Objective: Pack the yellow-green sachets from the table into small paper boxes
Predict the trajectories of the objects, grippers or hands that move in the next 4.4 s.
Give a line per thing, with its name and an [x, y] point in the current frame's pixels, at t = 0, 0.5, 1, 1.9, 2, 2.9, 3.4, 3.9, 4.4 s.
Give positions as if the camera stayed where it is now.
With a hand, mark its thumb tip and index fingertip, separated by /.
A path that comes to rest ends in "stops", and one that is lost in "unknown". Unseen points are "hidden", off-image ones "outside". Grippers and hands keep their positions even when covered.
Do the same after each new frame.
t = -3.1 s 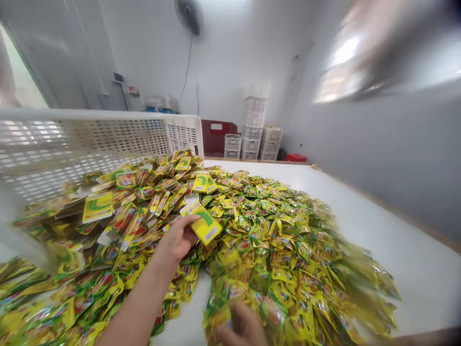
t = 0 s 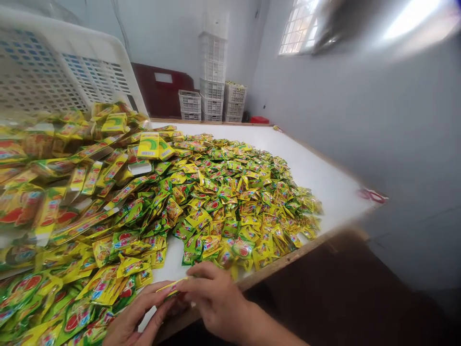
small yellow paper box: hidden hidden hidden hidden hidden hidden [195, 282] [190, 273] [193, 275]
bunch of yellow-green sachets: hidden [245, 244] [224, 261] [215, 267] [211, 272] [208, 242] [205, 247] [201, 259] [197, 262]
right hand: [198, 287]/[186, 278] [244, 246]/[248, 242] [219, 262]/[224, 256] [221, 266]/[224, 265] [216, 278]/[217, 271] [208, 250]/[211, 238] [202, 250]/[206, 238] [201, 264]/[208, 269] [202, 262]/[197, 265]

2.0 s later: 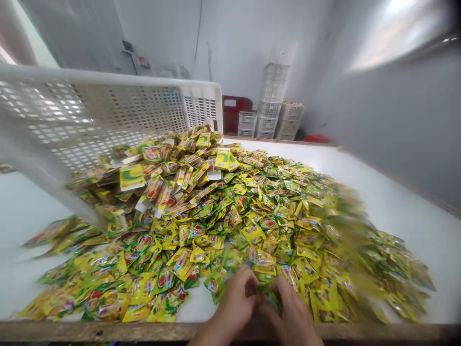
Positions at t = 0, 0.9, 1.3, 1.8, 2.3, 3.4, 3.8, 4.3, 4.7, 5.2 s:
small yellow paper box: hidden hidden [251, 292] [246, 281] [248, 284] [233, 294] [232, 294] [235, 292] [233, 297] [233, 299]
bunch of yellow-green sachets: [265, 290] [274, 258] [271, 262] [262, 272] [258, 273] hidden hidden hidden hidden hidden
right hand: [269, 299]/[272, 292] [275, 266]/[276, 256] [269, 264]/[272, 253] [262, 277]/[269, 286] [261, 276]/[258, 277] [247, 289]/[243, 279] [246, 287]/[244, 277] [239, 274]/[236, 267] [237, 280]/[238, 278] [295, 276]/[285, 259]

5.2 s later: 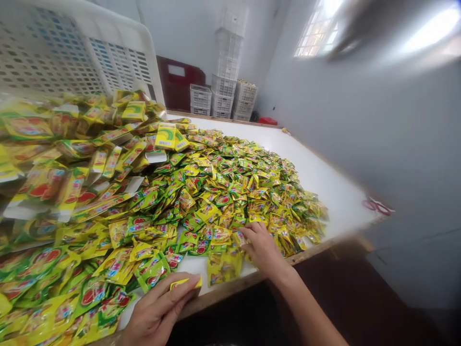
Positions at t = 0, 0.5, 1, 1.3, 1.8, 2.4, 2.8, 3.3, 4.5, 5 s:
small yellow paper box: [71, 193] [71, 193] [71, 193] [82, 182] [194, 264] [189, 279] [186, 283] [180, 278] [181, 285] [188, 282]
bunch of yellow-green sachets: [241, 237] [242, 223] [240, 232] [238, 227] [202, 233] [193, 251] [187, 257] hidden hidden hidden
right hand: [246, 243]/[238, 231] [241, 226]/[240, 216] [241, 230]/[237, 223] [242, 240]/[239, 237] [197, 236]/[201, 229] [194, 252]/[191, 242] [189, 256]/[186, 256] [177, 289]/[181, 278] [189, 282]/[182, 276] [224, 235]/[221, 232]

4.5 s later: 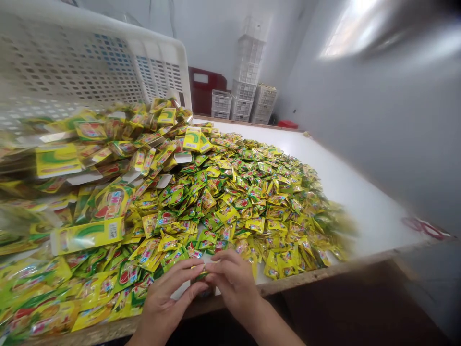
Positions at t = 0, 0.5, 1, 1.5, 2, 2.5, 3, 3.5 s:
small yellow paper box: [88, 235] [88, 235] [88, 235] [88, 235] [33, 279] [201, 276] [197, 285] [193, 278]
bunch of yellow-green sachets: hidden [241, 241] [222, 228] [202, 242] [204, 251] [209, 248] [201, 258] hidden
left hand: [199, 283]/[204, 273] [207, 278]/[212, 260] unknown
right hand: [210, 277]/[204, 270] [242, 236]/[239, 233] [213, 234]/[218, 236] [207, 246]/[205, 235] [209, 252]/[206, 248] [207, 247]/[206, 241] [208, 264]/[206, 270] [197, 277]/[196, 285]

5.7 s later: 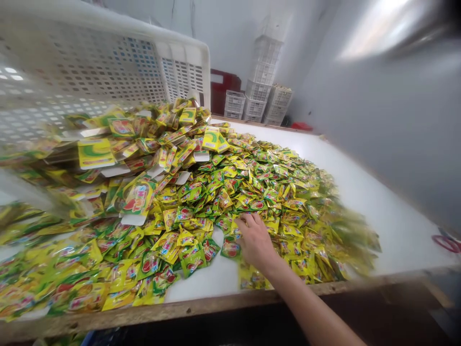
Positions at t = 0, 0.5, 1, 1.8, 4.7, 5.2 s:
small yellow paper box: [138, 198] [136, 199] [122, 231] [209, 271] [212, 307] [219, 281]
bunch of yellow-green sachets: [237, 229] [239, 230] [227, 225] [234, 231] hidden hidden
right hand: [240, 235]/[235, 221] [243, 230]/[239, 226] [227, 222]/[228, 217] [225, 232]/[232, 219] unknown

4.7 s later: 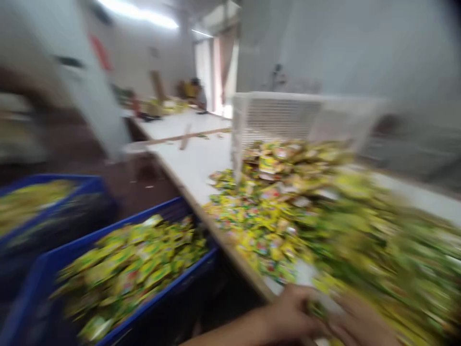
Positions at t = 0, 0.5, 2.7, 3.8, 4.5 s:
small yellow paper box: [321, 312] [333, 303] hidden hidden hidden
bunch of yellow-green sachets: hidden hidden [357, 294] [336, 275] [338, 269]
left hand: [348, 336]/[344, 319] [337, 299]/[343, 287] [301, 257]/[301, 256] [319, 267]/[327, 268] [341, 273]/[339, 266]

